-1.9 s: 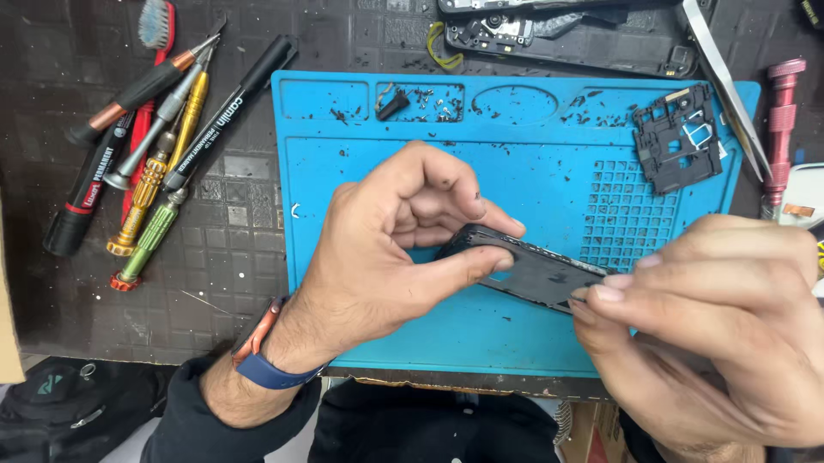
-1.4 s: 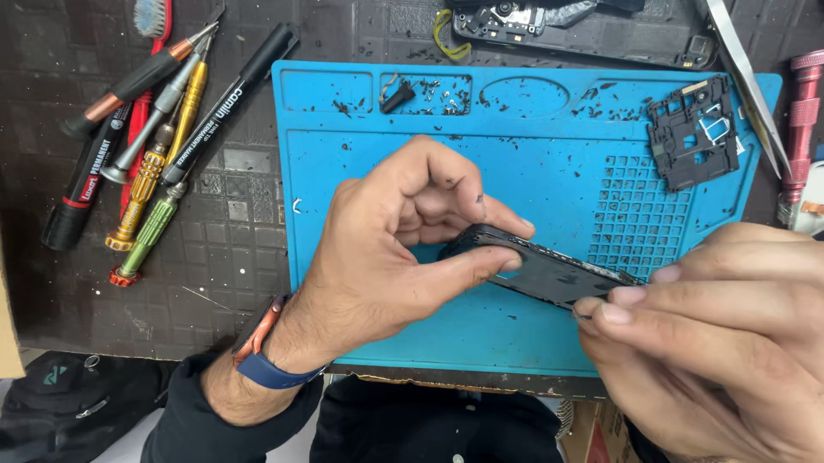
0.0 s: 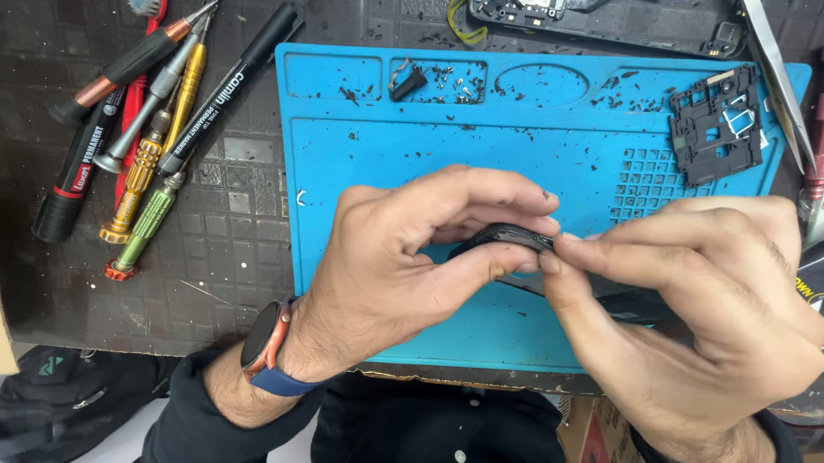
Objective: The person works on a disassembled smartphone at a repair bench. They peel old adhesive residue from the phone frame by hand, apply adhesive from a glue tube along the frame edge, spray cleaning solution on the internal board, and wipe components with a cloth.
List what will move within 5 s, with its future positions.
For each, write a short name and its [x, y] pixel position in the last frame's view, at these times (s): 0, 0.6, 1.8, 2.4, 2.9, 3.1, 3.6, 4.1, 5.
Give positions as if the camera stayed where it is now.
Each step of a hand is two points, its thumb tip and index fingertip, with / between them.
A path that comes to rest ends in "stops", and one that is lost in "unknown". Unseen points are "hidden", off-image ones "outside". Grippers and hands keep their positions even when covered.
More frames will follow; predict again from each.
black phone frame with grey metal plate: [566, 273] [565, 273] [540, 278] [538, 275] [549, 275] stops
left hand: [518, 250]/[526, 206] [524, 243]/[531, 200] [473, 241]/[471, 175] [475, 237]/[472, 171] [488, 237]/[491, 167] [486, 233]/[493, 167] [481, 218]/[497, 184] [493, 230]/[488, 202] [481, 219]/[467, 183]
right hand: [561, 254]/[584, 247] [548, 237]/[575, 221] [526, 228]/[539, 208] [522, 234]/[530, 209] [529, 227]/[538, 209] [523, 228]/[531, 210] [520, 226]/[529, 206] [517, 232]/[524, 212] [518, 229]/[533, 217]

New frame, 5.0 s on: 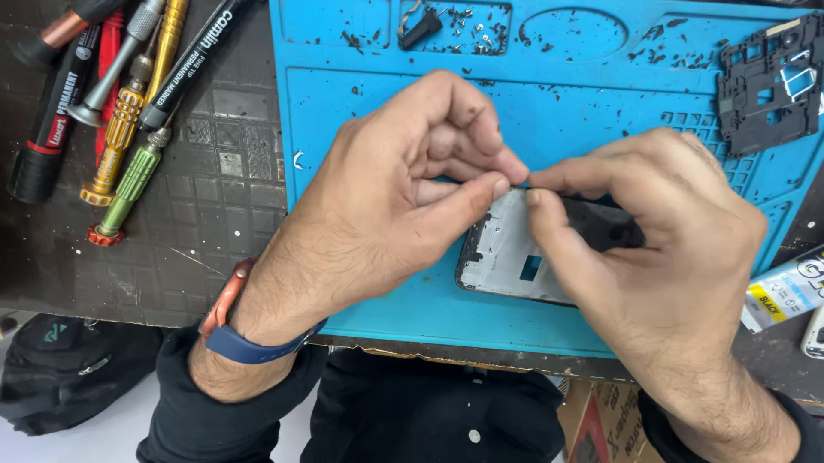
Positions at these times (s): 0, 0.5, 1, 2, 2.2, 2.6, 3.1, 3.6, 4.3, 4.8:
black phone frame with grey metal plate: [579, 252] [589, 256] [591, 257] [599, 259] [600, 260] [618, 261] [615, 266] [616, 271] [629, 262] [631, 264]
left hand: [499, 183]/[485, 139] [500, 181]/[459, 122] [512, 188]/[455, 124] [524, 192]/[445, 124] [525, 197]/[444, 123] [558, 231]/[428, 181] [577, 292]/[557, 217] [578, 285]/[602, 241] [584, 308]/[607, 269] [586, 310]/[609, 272]
right hand: [540, 196]/[560, 181] [548, 198]/[567, 188] [550, 201]/[569, 186] [562, 200]/[562, 182] [565, 204]/[566, 186] [583, 225]/[612, 201] [602, 275]/[633, 262] [600, 270]/[635, 259] [609, 284]/[658, 268] [600, 277]/[658, 266]

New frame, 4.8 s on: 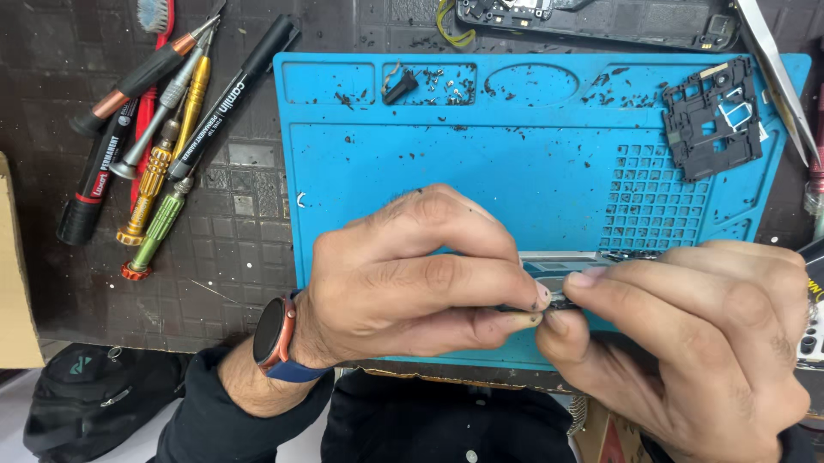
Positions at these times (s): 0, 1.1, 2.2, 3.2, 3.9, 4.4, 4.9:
black phone frame with grey metal plate: [564, 280] [565, 282] [570, 280] [566, 281] [568, 286] [575, 295] [574, 294]
left hand: [527, 321]/[532, 287] [530, 325]/[533, 287] [533, 320]/[536, 282] [535, 295]/[533, 270] [535, 314]/[533, 280] [543, 321]/[542, 288] [548, 322]/[542, 289]
right hand: [550, 292]/[589, 281] [555, 298]/[585, 285] [546, 295]/[586, 289] [546, 295]/[579, 284] [538, 305]/[585, 297] [550, 295]/[615, 292] [549, 310]/[598, 302]

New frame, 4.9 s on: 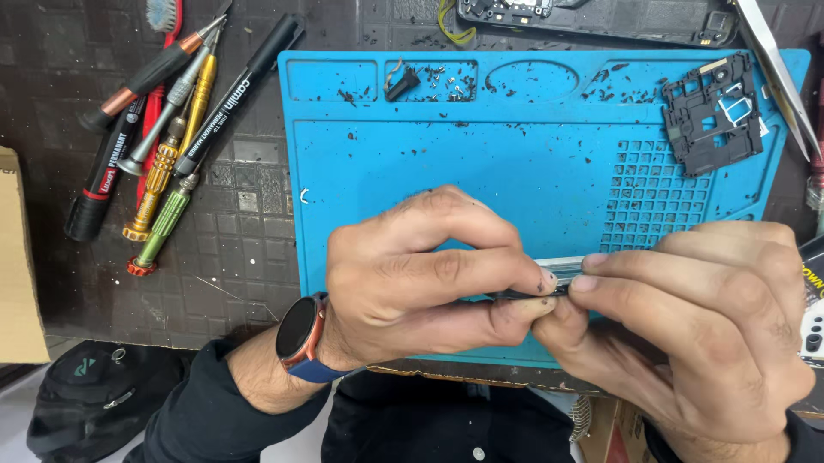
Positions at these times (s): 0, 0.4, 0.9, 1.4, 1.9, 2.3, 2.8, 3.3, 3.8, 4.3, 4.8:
black phone frame with grey metal plate: [569, 279] [568, 283] [573, 287] [566, 285] [581, 310] [589, 314] [585, 300] [580, 295] [573, 280] [588, 278] [596, 275]
left hand: [543, 306]/[536, 271] [544, 311]/[542, 271] [543, 296]/[538, 273] [542, 298]/[535, 273] [546, 307]/[541, 287] [536, 295]/[533, 271] [532, 280]/[517, 258] [529, 278]/[510, 260] [525, 266]/[511, 241] [531, 265]/[517, 243] [532, 262]/[518, 245]
right hand: [545, 298]/[594, 287] [541, 297]/[584, 290] [551, 288]/[590, 282] [541, 281]/[589, 274] [565, 280]/[596, 284] [567, 260]/[588, 275] [563, 264]/[578, 260] [567, 270]/[569, 271] [550, 253]/[558, 236] [569, 250]/[594, 243] [564, 250]/[584, 235]

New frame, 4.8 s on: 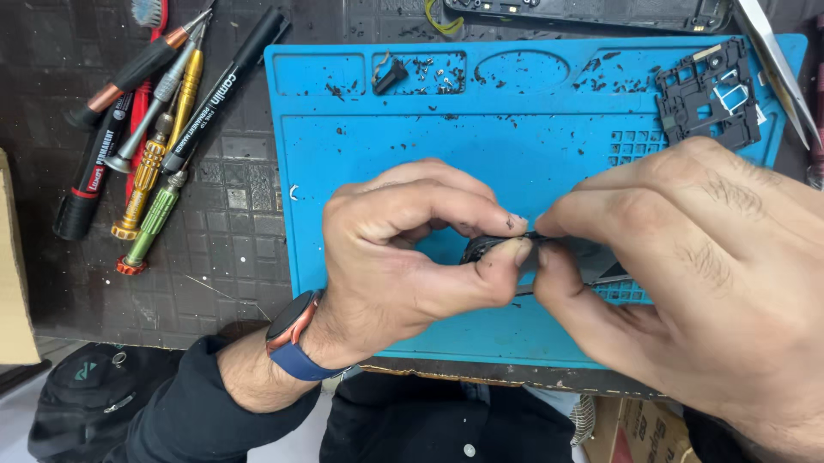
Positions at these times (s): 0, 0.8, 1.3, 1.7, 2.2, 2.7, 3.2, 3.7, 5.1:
black phone frame with grey metal plate: [582, 258] [584, 246] [586, 234] [591, 232] [586, 230] [590, 241] [580, 213] [573, 186] [575, 185]
left hand: [517, 248]/[502, 229] [498, 228]/[511, 204] [490, 191]/[501, 172] [480, 176]/[492, 142] [463, 158]/[486, 135] [456, 159]/[490, 142] [443, 149]/[486, 137] [496, 204]/[493, 138] [511, 226]/[520, 189]
right hand: [550, 234]/[568, 215] [567, 204]/[588, 190] [602, 193]/[598, 161] [564, 268]/[605, 122] [578, 290]/[594, 156] [597, 310]/[589, 164] [596, 265]/[588, 132] [604, 217]/[574, 130] [706, 224]/[727, 122]

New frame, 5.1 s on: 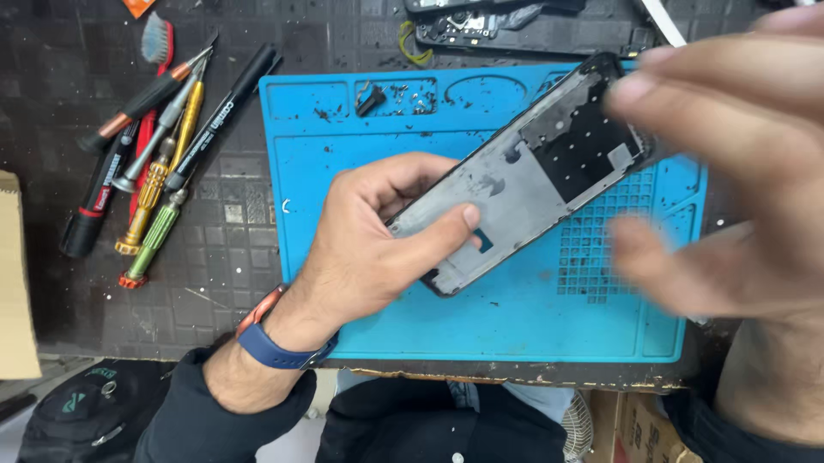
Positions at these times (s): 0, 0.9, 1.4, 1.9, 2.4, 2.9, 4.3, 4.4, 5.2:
black phone frame with grey metal plate: [521, 177] [515, 168] [514, 174] [525, 190] [521, 195] [519, 193] [528, 205] [530, 205] [513, 174]
left hand: [469, 215]/[478, 184] [450, 197]/[468, 172] [440, 191]/[473, 168] [445, 200]/[483, 188] [449, 202]/[489, 193] [453, 207]/[491, 194] [460, 198]/[490, 223] [458, 195]/[491, 222] [460, 208]/[472, 179]
right hand: [623, 201]/[628, 117] [639, 187]/[643, 140] [587, 202]/[583, 176] [551, 236]/[547, 218] [552, 244]/[544, 229] [554, 224]/[539, 232] [559, 238]/[546, 233] [562, 236]/[552, 225] [525, 189]/[539, 160]

